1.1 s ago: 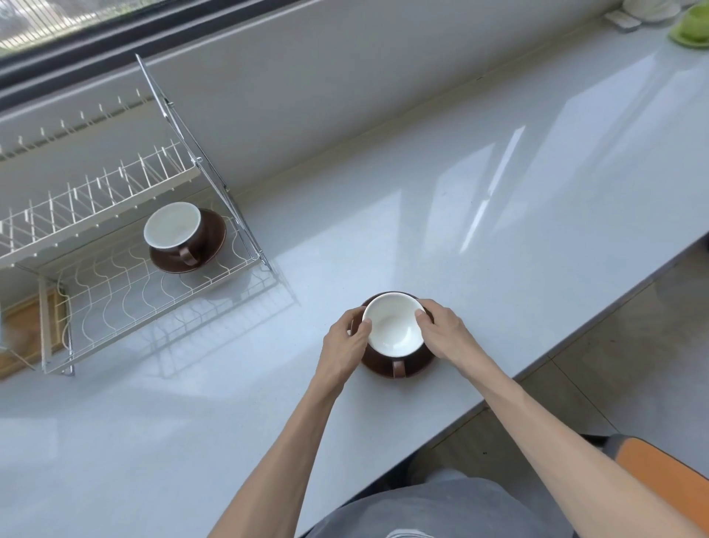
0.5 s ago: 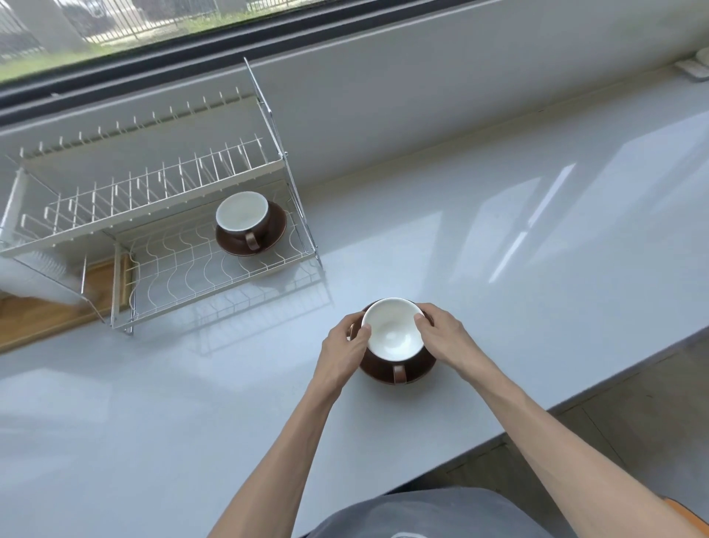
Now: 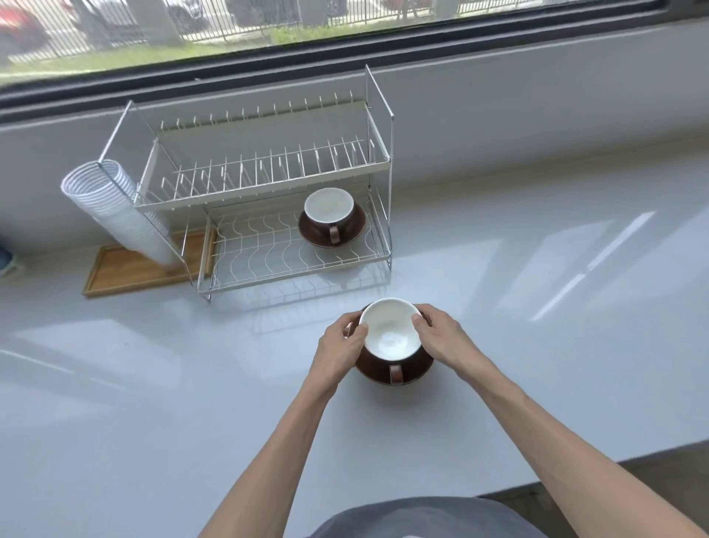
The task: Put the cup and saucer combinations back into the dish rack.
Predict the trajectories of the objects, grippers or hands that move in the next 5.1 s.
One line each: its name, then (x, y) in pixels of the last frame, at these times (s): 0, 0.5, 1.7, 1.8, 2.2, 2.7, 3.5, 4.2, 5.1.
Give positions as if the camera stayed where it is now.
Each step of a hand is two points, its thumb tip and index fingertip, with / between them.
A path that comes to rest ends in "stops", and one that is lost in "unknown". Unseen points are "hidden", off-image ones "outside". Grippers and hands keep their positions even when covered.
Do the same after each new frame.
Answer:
brown cup and saucer: (392, 339) (323, 319) (250, 239) (249, 238) (249, 236) (247, 233) stops
left hand: (366, 324)/(371, 313) (293, 305)/(300, 295) (227, 221)/(227, 232) (229, 217)/(226, 228) (229, 210)/(226, 222) (232, 218)/(226, 225) (271, 247)/(265, 239) (314, 217)/(306, 201) (311, 211)/(304, 211)
right hand: (419, 313)/(406, 307) (343, 291)/(335, 289) (268, 216)/(268, 227) (266, 217)/(265, 225) (259, 209)/(262, 215) (256, 208)/(261, 218) (308, 240)/(311, 237) (332, 209)/(333, 197) (352, 201)/(352, 205)

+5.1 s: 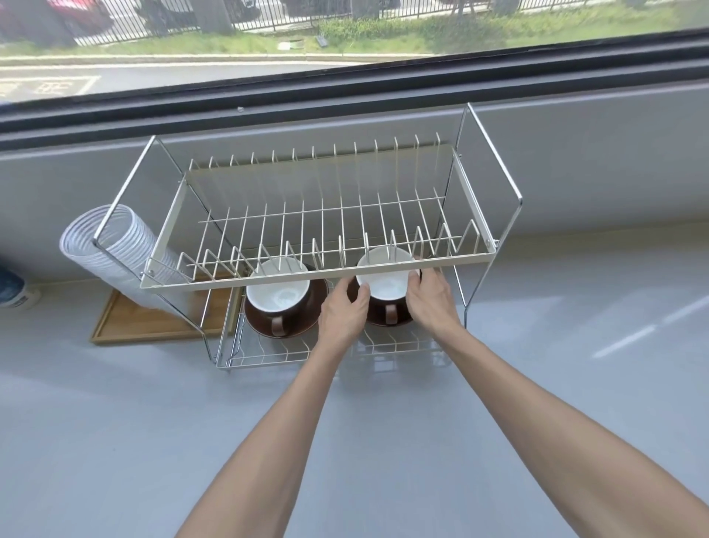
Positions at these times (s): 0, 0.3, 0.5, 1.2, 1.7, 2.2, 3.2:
left hand: (365, 282)/(354, 274) (366, 285)/(352, 276) (366, 296)/(352, 289) (283, 311)/(286, 283) (250, 289)/(252, 295) (246, 292)/(251, 290) (268, 332)/(266, 318)
right hand: (418, 271)/(415, 271) (416, 274)/(416, 276) (408, 273)/(420, 273) (303, 303)/(315, 281) (292, 284)/(308, 269) (306, 282)/(309, 296) (309, 310)/(323, 296)

